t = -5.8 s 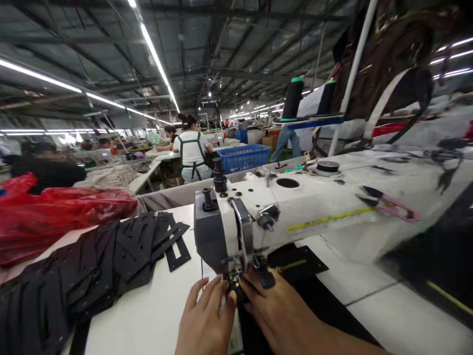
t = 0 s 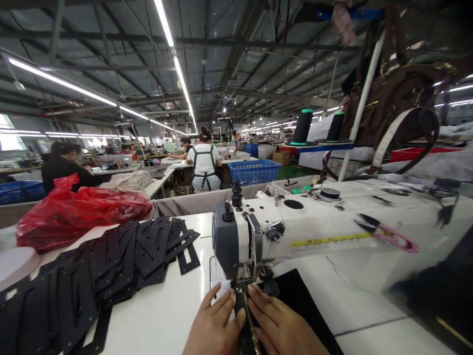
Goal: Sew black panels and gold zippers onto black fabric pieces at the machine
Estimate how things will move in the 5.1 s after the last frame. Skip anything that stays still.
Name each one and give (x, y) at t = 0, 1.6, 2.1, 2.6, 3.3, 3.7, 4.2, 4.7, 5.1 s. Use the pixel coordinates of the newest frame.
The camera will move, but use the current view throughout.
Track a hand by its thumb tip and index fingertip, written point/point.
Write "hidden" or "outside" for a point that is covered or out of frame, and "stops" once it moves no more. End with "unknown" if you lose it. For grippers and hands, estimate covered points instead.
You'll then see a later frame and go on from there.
black fabric piece with gold zipper and slotted panel: (292, 314) (268, 297) (299, 353) (295, 327) (288, 308) (288, 302) (283, 302) (285, 311) (274, 291)
left hand: (239, 319)/(247, 315) (246, 312)/(240, 312) outside outside/(251, 337) (248, 342)/(246, 321) (238, 316)/(242, 309) (242, 317)/(244, 312) (240, 338)/(247, 326) (238, 336)/(240, 328)

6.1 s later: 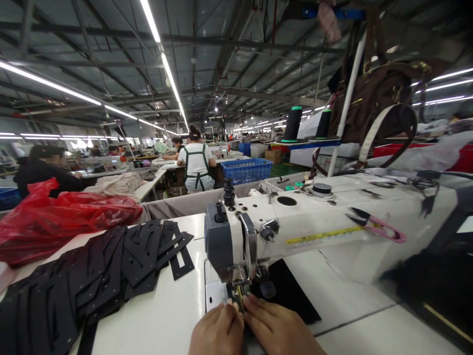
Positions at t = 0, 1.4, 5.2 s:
black fabric piece with gold zipper and slotted panel: (277, 294) (272, 282) (296, 322)
right hand: (254, 324)/(241, 315) (251, 302)/(234, 300) unknown

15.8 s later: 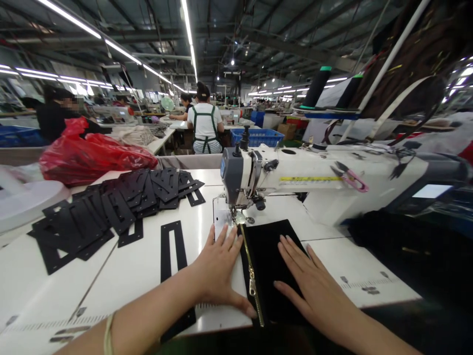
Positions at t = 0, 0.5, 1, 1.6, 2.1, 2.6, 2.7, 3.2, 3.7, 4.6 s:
black fabric piece with gold zipper: (275, 271) (276, 266) (273, 255) (267, 257) (267, 252) (268, 254) (269, 256) (266, 252) stops
black slotted panel: (175, 271) (176, 264) (177, 257) (236, 260) (233, 253) (235, 252) (235, 253) (233, 252) (232, 254) (237, 251)
right hand: (275, 280)/(276, 243) (247, 259)/(238, 235) (251, 255)/(241, 236) (246, 259)/(230, 235) (235, 256)/(227, 233) (241, 256)/(230, 233) (242, 257)/(229, 236) (237, 260)/(228, 233) (241, 255)/(233, 230) (250, 253)/(234, 235)

